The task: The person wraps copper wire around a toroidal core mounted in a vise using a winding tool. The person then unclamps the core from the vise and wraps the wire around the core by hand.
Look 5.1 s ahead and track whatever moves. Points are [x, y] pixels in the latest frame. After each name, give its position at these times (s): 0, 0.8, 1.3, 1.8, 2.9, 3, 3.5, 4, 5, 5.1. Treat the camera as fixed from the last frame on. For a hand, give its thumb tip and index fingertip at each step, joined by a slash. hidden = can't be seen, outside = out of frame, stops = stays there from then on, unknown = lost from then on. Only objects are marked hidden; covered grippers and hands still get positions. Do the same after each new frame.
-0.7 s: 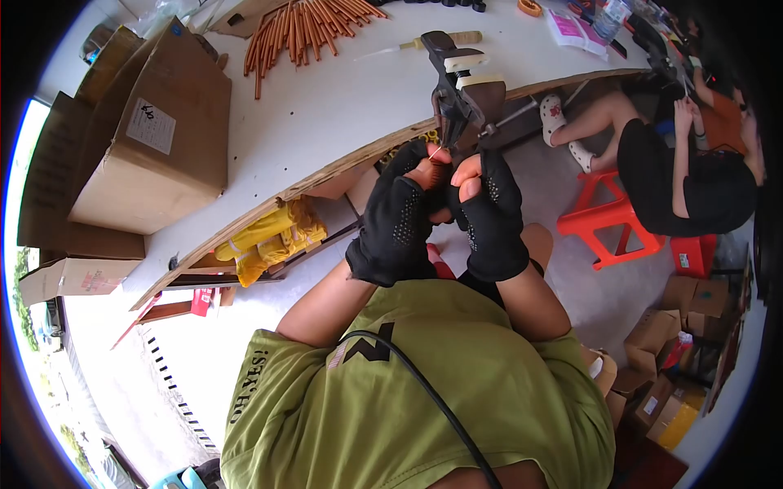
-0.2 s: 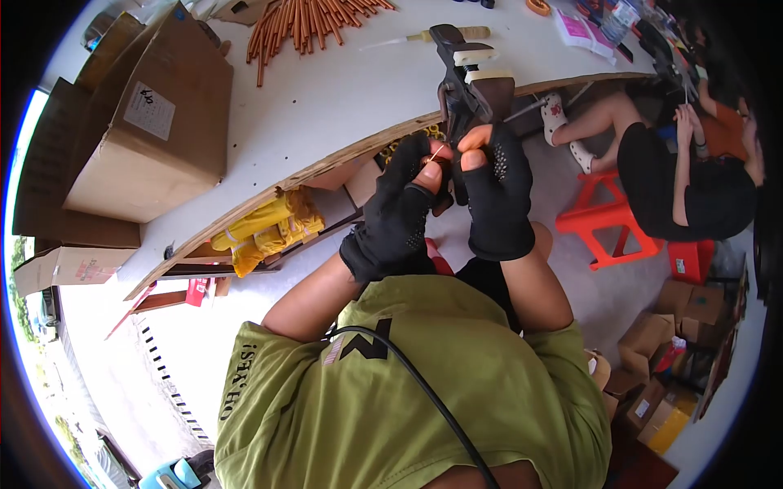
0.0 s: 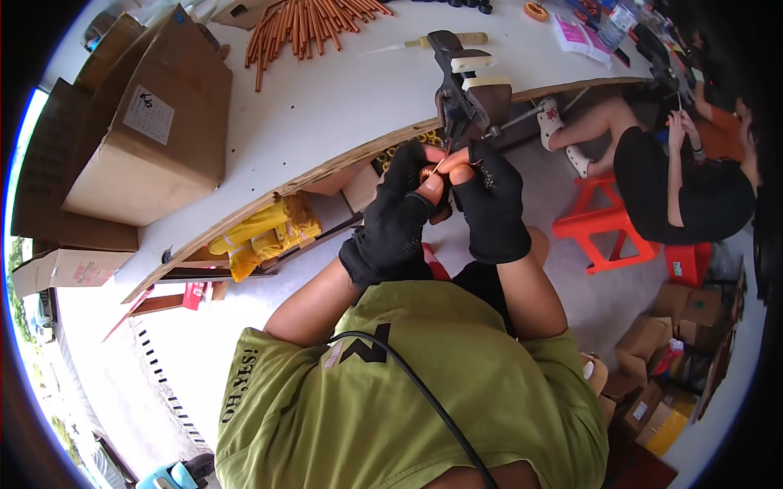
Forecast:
copper-wound toroidal core: [439, 182] [435, 198] [437, 162] [435, 167] [418, 171] [416, 171] [431, 184] [439, 192] [439, 187] [436, 175]
left hand: [430, 170]/[442, 159] [442, 199]/[448, 179] [441, 186]/[441, 142] [446, 192]/[443, 150] [413, 183]/[430, 152] [410, 183]/[430, 154] [448, 209]/[444, 167] [440, 212]/[444, 171] [447, 209]/[448, 165] [446, 198]/[443, 156]
right hand: [450, 168]/[448, 159] [474, 170]/[462, 176] [474, 148]/[466, 126] [456, 159]/[457, 149] [460, 167]/[461, 164] [462, 170]/[467, 168] [443, 194]/[448, 169] [467, 204]/[461, 191] [485, 183]/[492, 196] [469, 177]/[478, 191]

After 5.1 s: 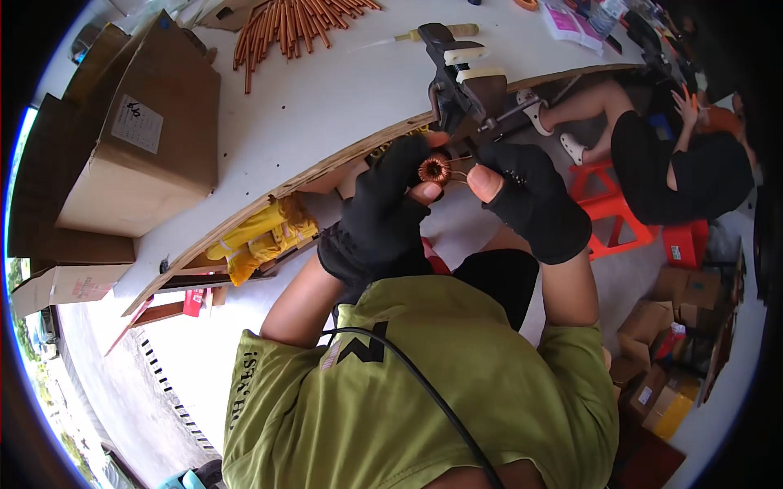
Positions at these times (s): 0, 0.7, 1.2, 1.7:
copper-wound toroidal core: [434, 170] [431, 128] [454, 57] [476, 52]
metal vise handle: [511, 111] [511, 111] [504, 115] [482, 131]
left hand: [446, 193]/[441, 150] [441, 134]/[428, 109] [448, 62]/[444, 48] [475, 65]/[460, 44]
right hand: [469, 171]/[478, 185] [608, 112]/[572, 81] [505, 101]/[494, 103] [465, 149]/[464, 141]

